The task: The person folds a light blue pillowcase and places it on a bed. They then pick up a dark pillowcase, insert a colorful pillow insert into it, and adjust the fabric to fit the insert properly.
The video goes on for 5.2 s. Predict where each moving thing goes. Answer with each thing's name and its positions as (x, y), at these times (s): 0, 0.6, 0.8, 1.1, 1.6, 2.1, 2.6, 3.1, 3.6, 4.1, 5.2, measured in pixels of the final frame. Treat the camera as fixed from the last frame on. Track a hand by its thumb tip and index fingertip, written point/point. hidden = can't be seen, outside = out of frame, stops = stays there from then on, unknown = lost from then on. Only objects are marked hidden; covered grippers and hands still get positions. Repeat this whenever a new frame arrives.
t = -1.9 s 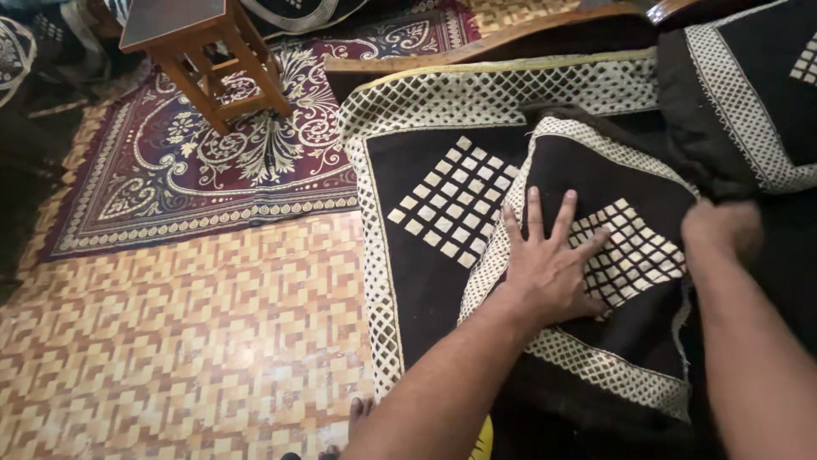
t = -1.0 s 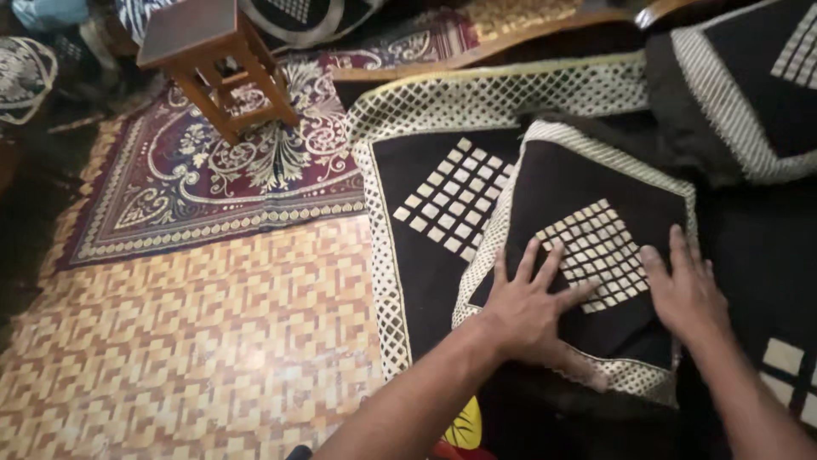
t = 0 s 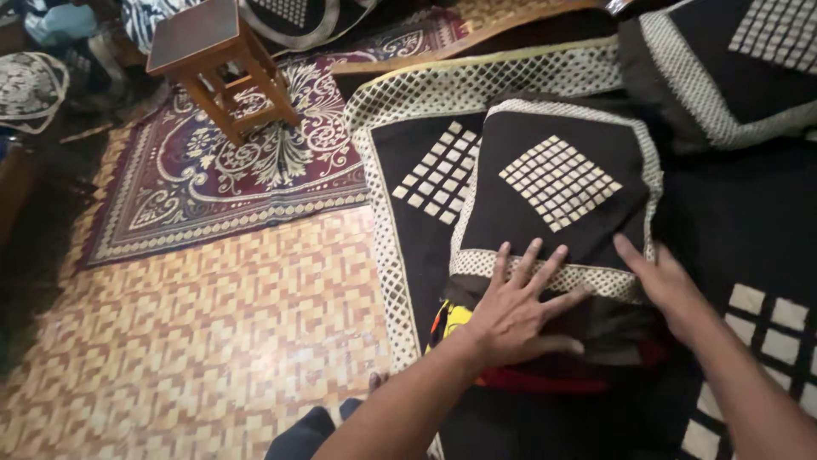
dark pillowcase with cream diamond pattern: (557, 211) (552, 214) (546, 220) (543, 220) (568, 225) (563, 223) (563, 233) (554, 226) (563, 235) (565, 229) (585, 235)
colorful red and yellow pillow insert: (523, 371) (491, 357) (483, 359) (481, 357) (500, 351) (551, 364) (529, 372) (513, 353) (499, 348) (494, 338) (577, 372)
left hand: (574, 351)/(588, 285) (611, 364)/(626, 331) (620, 361)/(635, 343) (641, 371)/(649, 352) (659, 364)/(663, 338) (575, 319)/(584, 305) (541, 320)/(556, 303) (481, 294)/(467, 263) (453, 287)/(460, 270) (451, 303)/(453, 292) (561, 356)/(591, 311)
right hand: (617, 245)/(625, 261) (626, 378)/(620, 352) (602, 383)/(612, 353) (586, 375)/(601, 355) (652, 334)/(648, 321) (618, 338)/(607, 325) (554, 343)/(551, 335) (535, 352)/(525, 346) (509, 332)/(491, 326) (517, 316)/(509, 307) (593, 349)/(580, 330)

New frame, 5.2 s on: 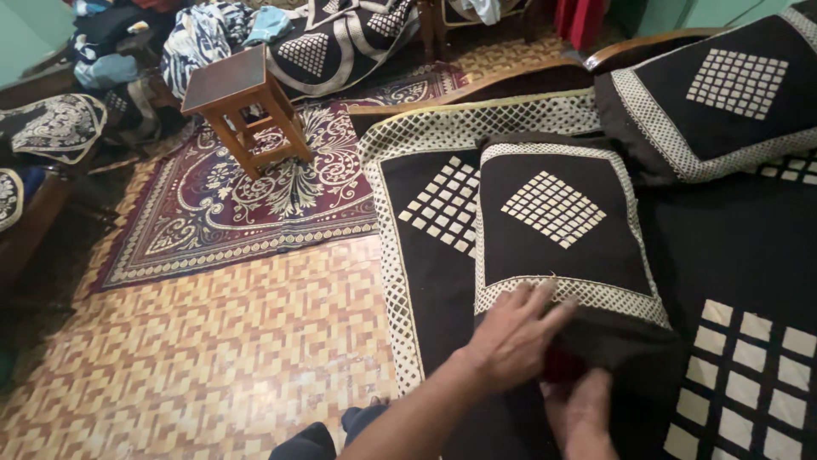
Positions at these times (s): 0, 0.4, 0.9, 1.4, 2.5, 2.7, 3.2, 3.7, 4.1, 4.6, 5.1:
dark pillowcase with cream diamond pattern: (562, 243) (553, 248) (552, 257) (553, 256) (555, 254) (552, 251) (544, 253) (546, 260) (545, 247) (551, 260) (554, 242)
left hand: (542, 343)/(566, 302) (612, 379)/(629, 360) (542, 383)/(567, 327) (492, 357)/(478, 286) (461, 384)/(459, 325) (458, 393)/(480, 353) (511, 348)/(456, 302) (496, 354)/(497, 328) (496, 337)/(487, 322) (499, 369)/(489, 340) (466, 326)/(473, 318)
right hand: (575, 349)/(563, 334) (582, 341)/(597, 351) (625, 363)/(652, 362) (680, 376)/(681, 344) (664, 388)/(670, 381) (588, 394)/(607, 383) (612, 346)/(654, 331) (608, 360)/(611, 348) (602, 340)/(628, 335) (606, 371)/(616, 361) (656, 347)/(657, 349)

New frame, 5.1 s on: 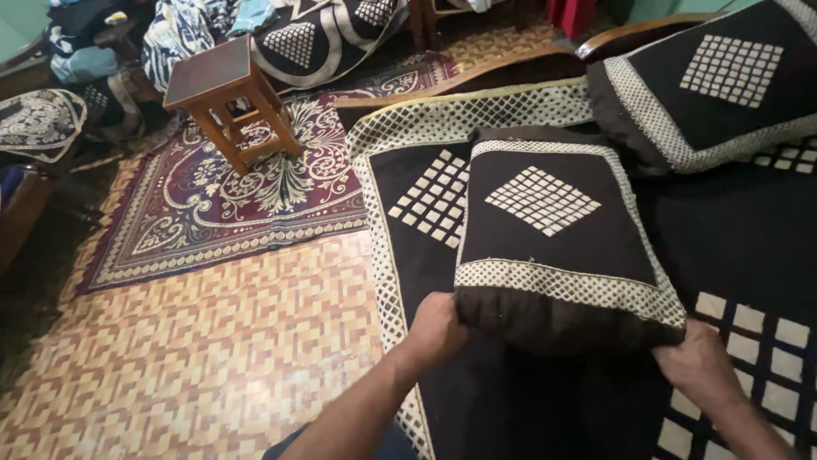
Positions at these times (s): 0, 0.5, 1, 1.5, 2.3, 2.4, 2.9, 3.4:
dark pillowcase with cream diamond pattern: (554, 236) (549, 242) (554, 251) (570, 257) (544, 251) (560, 241) (547, 223) (573, 214)
left hand: (463, 323)/(470, 315) (452, 333)/(460, 329) (455, 314)/(474, 316) (516, 334)/(494, 311) (512, 312)/(478, 272) (511, 295)/(468, 246) (512, 249)/(536, 206) (573, 197)/(593, 155)
right hand: (658, 345)/(659, 346) (650, 367)/(668, 351) (682, 328)/(642, 337) (655, 322)/(677, 326) (536, 277)/(583, 253) (539, 272)/(586, 249) (540, 228)/(594, 214) (581, 204)/(648, 197)

